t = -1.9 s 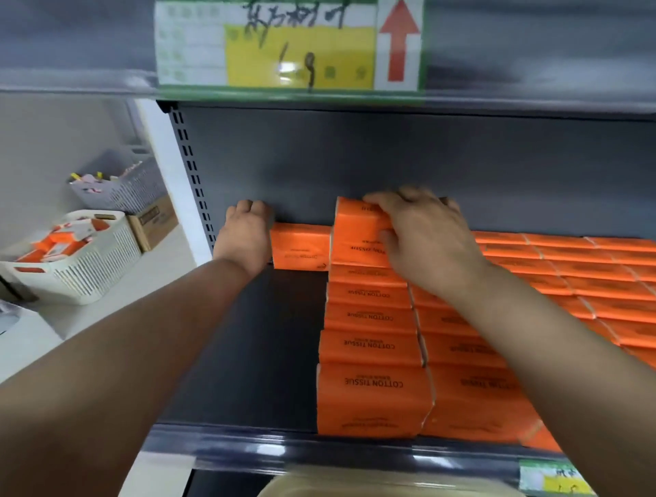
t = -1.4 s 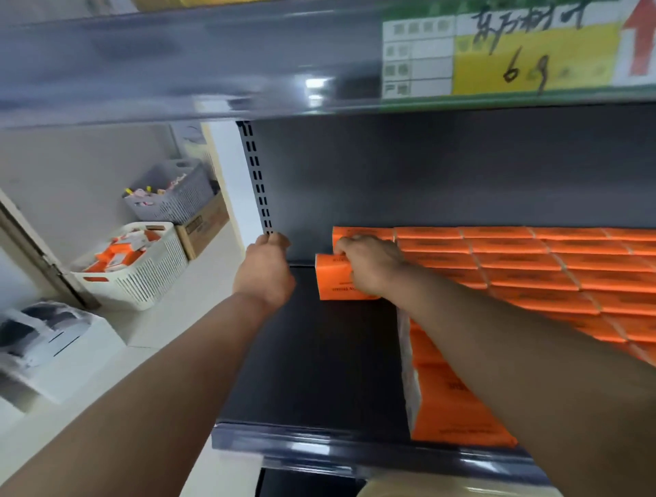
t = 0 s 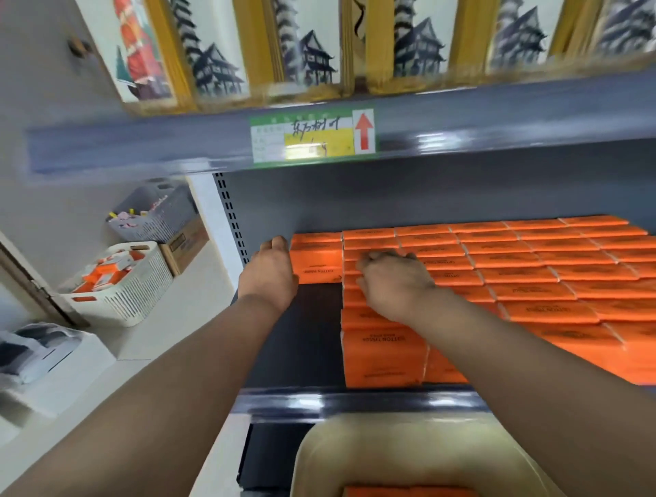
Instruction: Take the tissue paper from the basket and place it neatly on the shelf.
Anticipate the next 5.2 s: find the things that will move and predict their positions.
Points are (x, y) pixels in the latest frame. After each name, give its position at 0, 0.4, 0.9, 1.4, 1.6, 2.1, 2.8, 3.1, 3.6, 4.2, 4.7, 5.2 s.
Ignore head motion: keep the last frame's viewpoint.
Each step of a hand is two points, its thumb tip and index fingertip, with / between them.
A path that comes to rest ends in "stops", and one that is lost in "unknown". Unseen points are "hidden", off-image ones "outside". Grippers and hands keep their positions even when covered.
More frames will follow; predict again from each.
orange tissue pack: hidden hidden outside outside outside outside outside outside (308, 376) (310, 309) (323, 271) (314, 258)
orange tissue pack: hidden hidden outside outside outside outside outside outside (436, 357) (395, 275) (393, 257) (309, 251)
left hand: (291, 273)/(281, 248) (332, 385)/(331, 355) outside outside outside outside outside outside/(360, 489) (277, 368)/(273, 346) (283, 305)/(289, 288) (301, 266)/(307, 247) (249, 271)/(254, 241)
right hand: (365, 274)/(361, 267) (412, 389)/(403, 369) outside outside outside outside outside outside/(486, 467) (464, 345)/(433, 295) (425, 263)/(392, 231) (416, 251)/(395, 222) (325, 246)/(306, 218)

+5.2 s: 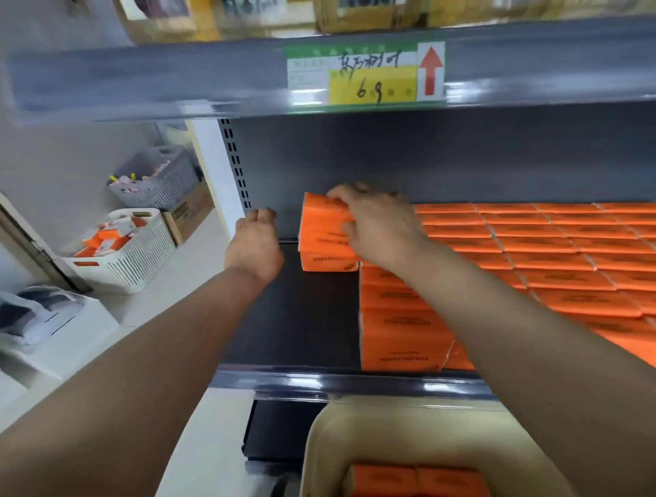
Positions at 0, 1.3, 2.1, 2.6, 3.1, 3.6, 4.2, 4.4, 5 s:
orange tissue pack: (332, 225) (334, 262) (323, 250) stops
left hand: (262, 244)/(268, 212) (312, 260)/(305, 240) (346, 375)/(350, 342) outside outside outside outside outside outside/(400, 475)
right hand: (348, 220)/(329, 188) (383, 254)/(379, 242) (452, 387)/(429, 363) outside outside outside outside outside outside/(517, 487)

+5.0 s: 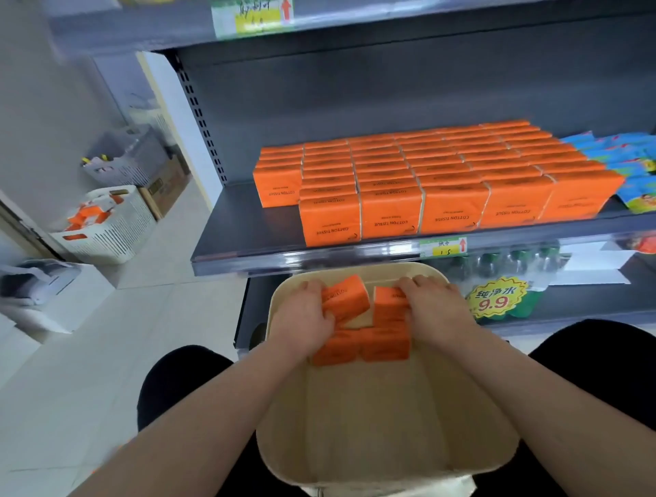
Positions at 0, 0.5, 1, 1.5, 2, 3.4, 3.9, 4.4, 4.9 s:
orange tissue pack: (343, 299) (271, 209) (269, 210) (283, 188) (276, 180) stops
orange tissue pack: (395, 304) (356, 187) (336, 169) (338, 166) (305, 157) (281, 205) (275, 198) stops
left hand: (327, 305)/(325, 287) (255, 219)/(245, 205) (247, 212)/(248, 196) (258, 190)/(264, 175) (242, 196)/(238, 173) (273, 209)/(253, 179) (261, 214)/(256, 195) (323, 289)/(328, 270) (335, 338)/(336, 326)
right hand: (407, 304)/(396, 284) (375, 187)/(363, 158) (355, 170)/(336, 139) (361, 168)/(338, 141) (324, 152)/(302, 125) (314, 183)/(314, 175) (318, 199)/(314, 191) (386, 292)/(371, 279) (395, 334)/(385, 322)

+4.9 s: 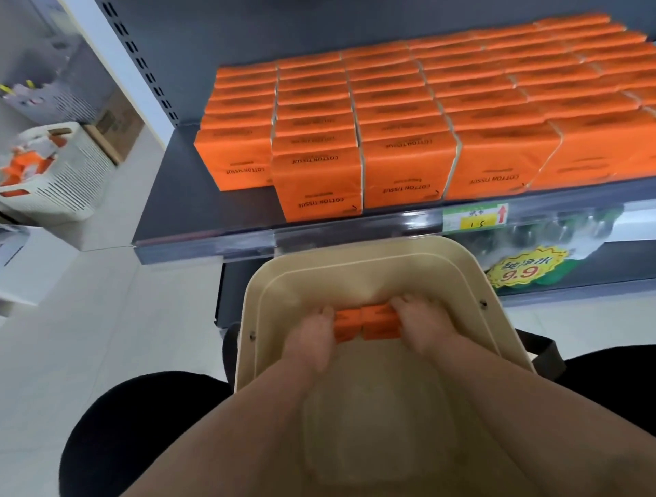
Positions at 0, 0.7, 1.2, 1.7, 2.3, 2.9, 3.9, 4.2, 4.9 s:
orange tissue pack: (341, 324) (338, 364) (336, 364) (343, 336) (337, 305) (233, 189) (213, 160) stops
orange tissue pack: (384, 321) (402, 354) (394, 370) (388, 367) (388, 320) (368, 230) (312, 234) (203, 185) (235, 196)
left hand: (330, 330)/(332, 312) (346, 371)/(338, 334) (327, 357)/(331, 340) (348, 351)/(337, 324) (325, 321)/(319, 298) (182, 206)/(181, 170) (174, 182)/(171, 143) (120, 203)/(110, 148) (198, 197)/(180, 179)
right hand: (403, 320)/(390, 303) (415, 349)/(408, 334) (411, 359)/(398, 343) (403, 363)/(392, 346) (411, 330)/(395, 304) (393, 233)/(368, 187) (321, 233)/(301, 187) (211, 181)/(180, 132) (285, 195)/(266, 161)

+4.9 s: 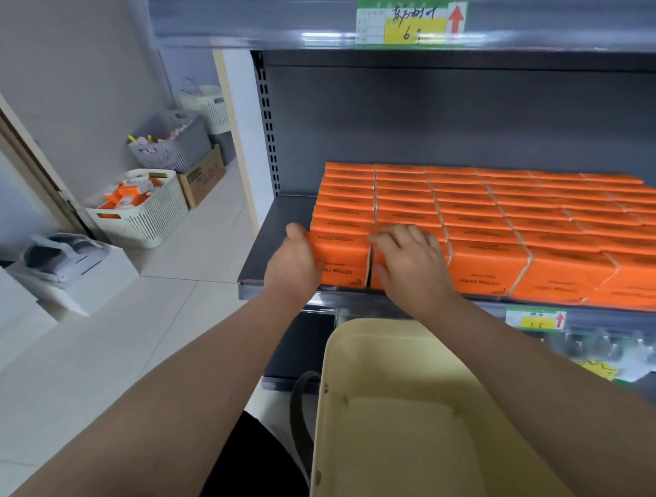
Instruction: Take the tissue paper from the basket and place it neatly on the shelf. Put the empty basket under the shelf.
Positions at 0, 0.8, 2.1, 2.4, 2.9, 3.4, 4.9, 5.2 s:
beige plastic basket: (425, 420) (425, 420) (439, 484) outside outside outside outside outside
left hand: (312, 256)/(303, 240) (351, 264)/(315, 240) (330, 416)/(328, 383) (342, 462)/(338, 428) outside/(319, 443) outside/(465, 444) (322, 397)/(317, 411) (260, 400)/(264, 390)
right hand: (383, 268)/(375, 240) (402, 282)/(388, 239) outside/(558, 472) outside outside outside (406, 445)/(397, 413) (336, 400)/(328, 391)

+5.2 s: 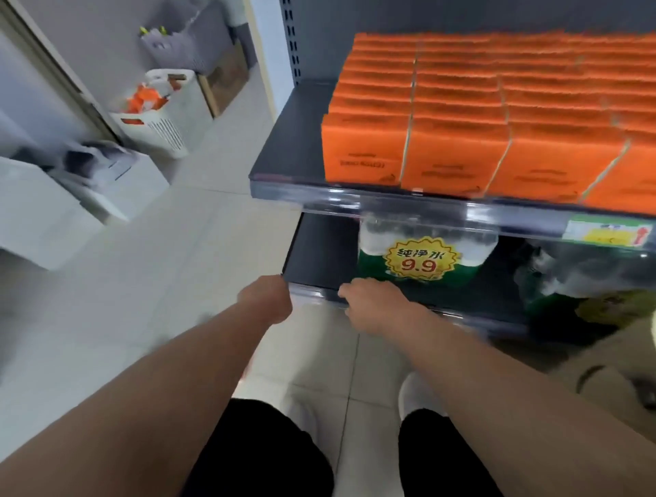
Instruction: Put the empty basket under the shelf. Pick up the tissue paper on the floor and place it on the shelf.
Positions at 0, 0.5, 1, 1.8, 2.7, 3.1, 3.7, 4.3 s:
orange tissue pack: hidden (192, 354) (192, 354) (187, 346) (234, 346) (200, 295) (170, 169) (259, 68)
orange tissue pack: hidden (225, 356) (225, 356) (247, 360) (262, 342) (246, 303) (257, 132) (313, 40)
left hand: (278, 298)/(282, 290) (139, 379)/(142, 367) (171, 393)/(175, 383) (193, 359)/(190, 343) (224, 360)/(209, 346) (192, 299)/(181, 297) (149, 163)/(135, 162) (248, 65)/(236, 50)
right hand: (353, 305)/(345, 296) (246, 318)/(239, 311) (249, 343)/(242, 338) (248, 353)/(233, 332) (269, 342)/(261, 325) (252, 305)/(249, 287) (277, 121)/(271, 94) (323, 28)/(311, 10)

